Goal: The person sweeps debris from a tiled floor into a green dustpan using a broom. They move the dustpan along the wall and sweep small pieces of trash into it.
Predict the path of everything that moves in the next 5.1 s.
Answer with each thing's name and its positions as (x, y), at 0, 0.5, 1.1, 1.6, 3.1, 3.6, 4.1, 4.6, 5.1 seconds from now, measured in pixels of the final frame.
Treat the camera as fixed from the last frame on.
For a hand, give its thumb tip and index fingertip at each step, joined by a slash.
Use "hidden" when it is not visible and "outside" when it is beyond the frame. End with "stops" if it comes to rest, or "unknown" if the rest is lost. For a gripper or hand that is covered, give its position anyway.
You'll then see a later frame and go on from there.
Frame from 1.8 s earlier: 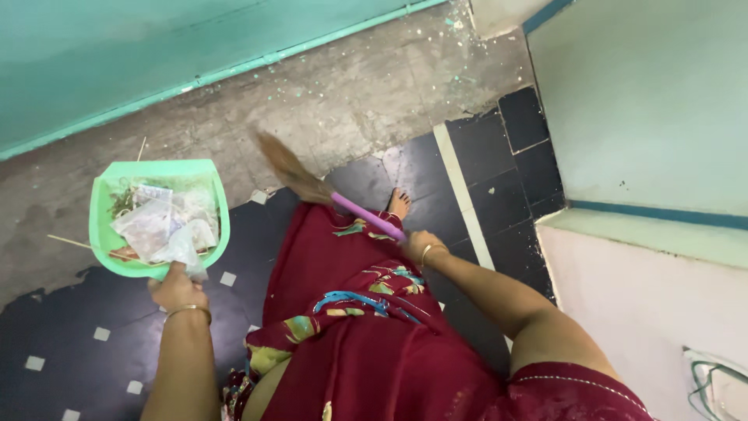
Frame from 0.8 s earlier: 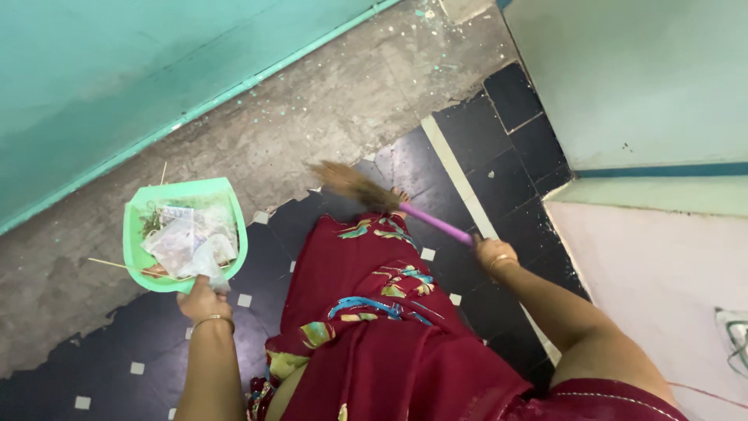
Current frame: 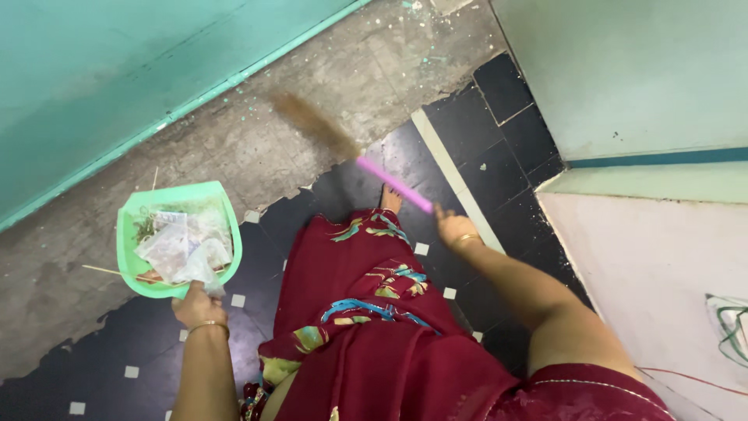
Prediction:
green plastic dustpan: (179, 240) (181, 237) (196, 234) (94, 235) (109, 236) (114, 246) (125, 245) stops
grass broom with pink handle: (355, 158) (311, 155) (284, 160) (225, 157) (292, 145) (351, 145) (299, 187) (320, 165) (294, 187)
crumpled clear plastic bag: (189, 254) (185, 251) (182, 249) (69, 254) (82, 253) (87, 264) (102, 261) stops
left hand: (199, 273)/(186, 274) (203, 273)/(192, 277) (233, 268)/(219, 265) (153, 256)/(134, 254) (160, 242)/(146, 240) (160, 247)/(151, 239) (167, 245)/(163, 243) stops
right hand: (448, 223)/(439, 201) (367, 200)/(377, 199) (309, 230)/(328, 203) (252, 183)/(253, 157) (338, 173)/(312, 151) (381, 187)/(373, 154) (326, 221)/(327, 192) (338, 197)/(347, 172) (318, 216)/(328, 194)

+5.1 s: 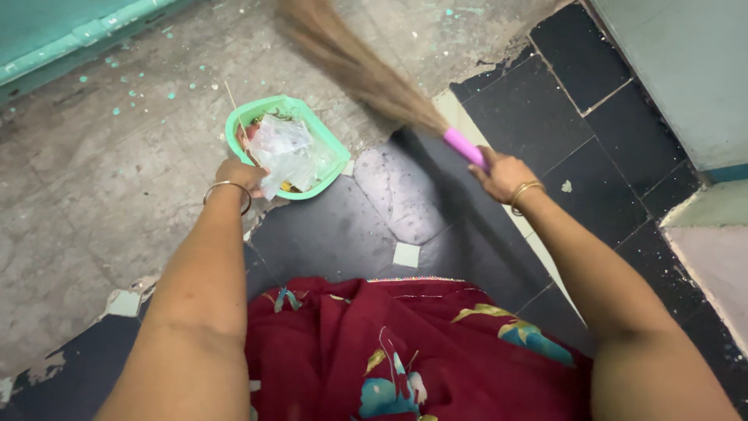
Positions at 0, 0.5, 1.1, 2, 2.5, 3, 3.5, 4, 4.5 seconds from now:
green plastic dustpan: (285, 147) (280, 153) (274, 155) (302, 163) stops
grass broom with pink handle: (445, 132) (434, 146) (469, 128) (454, 171) (459, 177) (466, 183) (501, 164) (450, 180) (417, 196)
crumpled clear plastic bag: (283, 154) (277, 160) (268, 162) (298, 171) stops
left hand: (269, 170)/(260, 169) (270, 173)/(259, 172) (274, 174)/(263, 173) (270, 138)/(236, 136) (311, 129)/(318, 116) (312, 114)/(309, 104) (266, 121)/(262, 116) (294, 151)/(265, 134) (303, 149)/(271, 127)
right hand: (472, 169)/(480, 148) (452, 177)/(465, 167) (489, 162)/(502, 140) (479, 199)/(486, 176) (483, 201)/(494, 188) (457, 198)/(464, 171) (500, 171)/(510, 160) (449, 186)/(459, 174) (420, 208)/(423, 184)

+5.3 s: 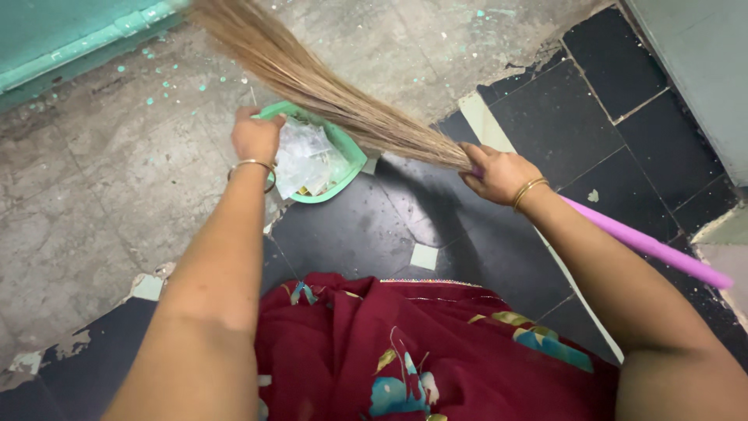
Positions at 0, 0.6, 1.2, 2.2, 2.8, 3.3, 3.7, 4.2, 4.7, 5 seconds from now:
green plastic dustpan: (307, 153) (307, 153) (307, 153) (307, 153) (286, 144) (288, 143) (292, 142) (291, 142) (263, 152) (265, 150)
grass broom with pink handle: (466, 161) (482, 156) (500, 122) (470, 154) (438, 177) (450, 168) (468, 148) (445, 170) (450, 141) (431, 163)
crumpled clear plastic bag: (303, 159) (303, 159) (303, 159) (303, 159) (284, 152) (285, 149) (289, 149) (290, 148) (261, 161) (264, 157)
left hand: (284, 119)/(257, 111) (277, 101)/(277, 81) (242, 123)/(232, 116) (295, 142)/(255, 122) (274, 164)/(242, 134) (264, 162)/(219, 149) (252, 171)/(214, 147) (247, 168)/(229, 156) (213, 179)/(213, 181) (211, 181)/(214, 182)
right hand: (463, 177)/(463, 144) (472, 173)/(472, 142) (495, 137)/(500, 106) (463, 166)/(475, 141) (428, 183)/(435, 173) (449, 176)/(456, 160) (460, 160)/(474, 136) (445, 179)/(452, 157) (448, 153)/(460, 127) (433, 175)/(431, 147)

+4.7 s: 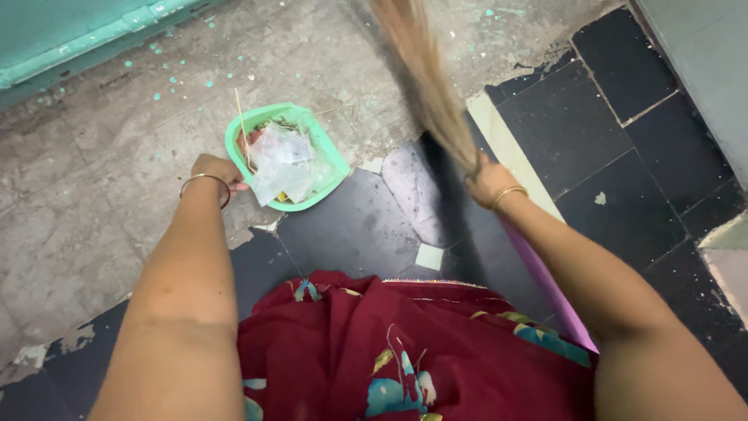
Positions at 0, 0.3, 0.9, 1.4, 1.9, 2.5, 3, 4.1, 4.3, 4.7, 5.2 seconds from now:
green plastic dustpan: (285, 157) (286, 156) (280, 159) (282, 161) (299, 158) (296, 155) (239, 69) (231, 84) (218, 77) (248, 104) (305, 127)
grass broom with pink handle: (472, 166) (450, 185) (467, 156) (485, 171) (459, 156) (482, 155) (465, 156) (481, 168) (465, 214) (502, 155) (563, 93)
crumpled clear plastic bag: (282, 165) (284, 163) (278, 166) (279, 168) (297, 164) (295, 164) (239, 87) (232, 100) (221, 95) (248, 117) (302, 138)
left hand: (239, 175)/(238, 177) (237, 176)/(239, 178) (231, 181)/(229, 183) (230, 179)/(228, 184) (259, 178)/(257, 177) (267, 170)/(265, 169) (222, 126)/(221, 118) (212, 134)/(207, 125) (204, 134)/(200, 124) (219, 145)/(217, 137) (271, 154)/(269, 149)
right hand: (469, 178)/(483, 154) (450, 197)/(452, 170) (472, 172)/(475, 139) (482, 186)/(484, 149) (461, 167)/(466, 133) (466, 155)/(487, 142) (454, 160)/(474, 139) (467, 168)/(484, 160) (463, 217)/(470, 196) (499, 160)/(506, 145) (554, 107)/(575, 75)

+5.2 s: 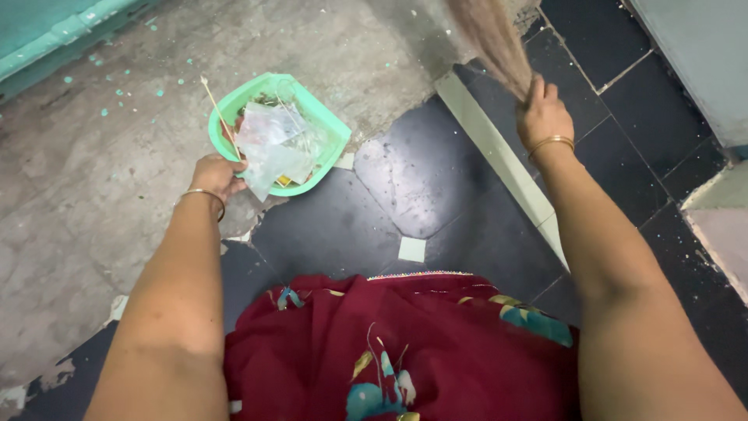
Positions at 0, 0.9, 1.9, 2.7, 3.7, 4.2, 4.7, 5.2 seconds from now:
green plastic dustpan: (278, 134) (287, 128) (269, 164) (265, 157) stops
grass broom with pink handle: (527, 94) (454, 145) (469, 136) (458, 156) (457, 157) (454, 158) stops
crumpled clear plastic bag: (276, 145) (290, 137) (268, 170) (251, 164) (259, 168) (272, 177) (273, 181) (273, 172)
left hand: (245, 163)/(244, 157) (265, 157)/(260, 155) (239, 186)/(242, 180) (291, 148)/(305, 127) (249, 142)/(249, 134) (259, 178)/(260, 180) (252, 220)/(275, 176) (262, 175)/(254, 179)
right hand: (519, 107)/(537, 76) (443, 154)/(444, 136) (463, 148)/(472, 119) (456, 166)/(460, 139) (453, 168)/(460, 138) stops

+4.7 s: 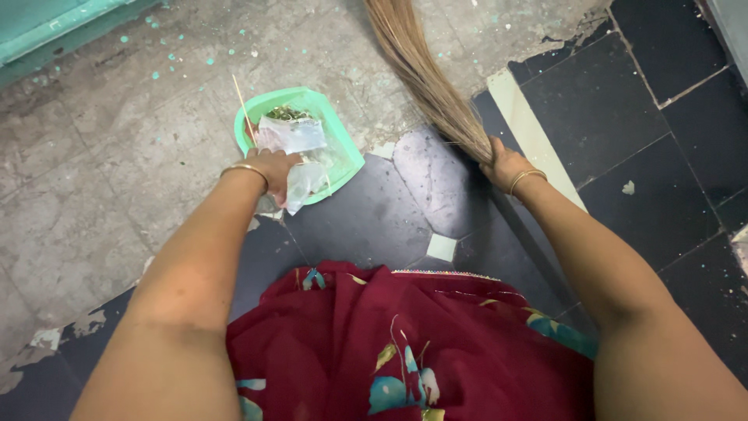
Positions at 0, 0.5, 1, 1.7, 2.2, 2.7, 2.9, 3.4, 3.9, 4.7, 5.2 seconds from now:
green plastic dustpan: (298, 145) (298, 145) (298, 145) (298, 145) (298, 145) (287, 146) (284, 144) (284, 154) (291, 161) (295, 158) (294, 154)
grass broom with pink handle: (486, 154) (483, 154) (477, 155) (474, 142) (484, 138) (471, 152) (431, 174) (468, 160) (409, 205) (424, 194) (507, 153)
crumpled clear plastic bag: (299, 166) (300, 156) (305, 157) (307, 154) (295, 153) (289, 156) (288, 153) (286, 161) (296, 166) stops
left hand: (277, 205)/(302, 161) (288, 158)/(280, 162) (273, 143)/(270, 129) (283, 144)/(286, 120) (270, 153)/(199, 131) (268, 164)/(193, 146) (265, 162)/(190, 145) (253, 154)/(192, 149) (262, 160)/(204, 154) (265, 165)/(205, 154) (258, 154)/(200, 153)
right hand: (482, 165)/(493, 134) (479, 166)/(490, 135) (475, 167)/(483, 135) (466, 152)/(476, 118) (468, 146)/(494, 122) (460, 149)/(485, 134) (425, 178)/(443, 158) (453, 163)/(477, 150) (396, 205)/(410, 189) (415, 196)/(436, 175) (501, 159)/(520, 147)

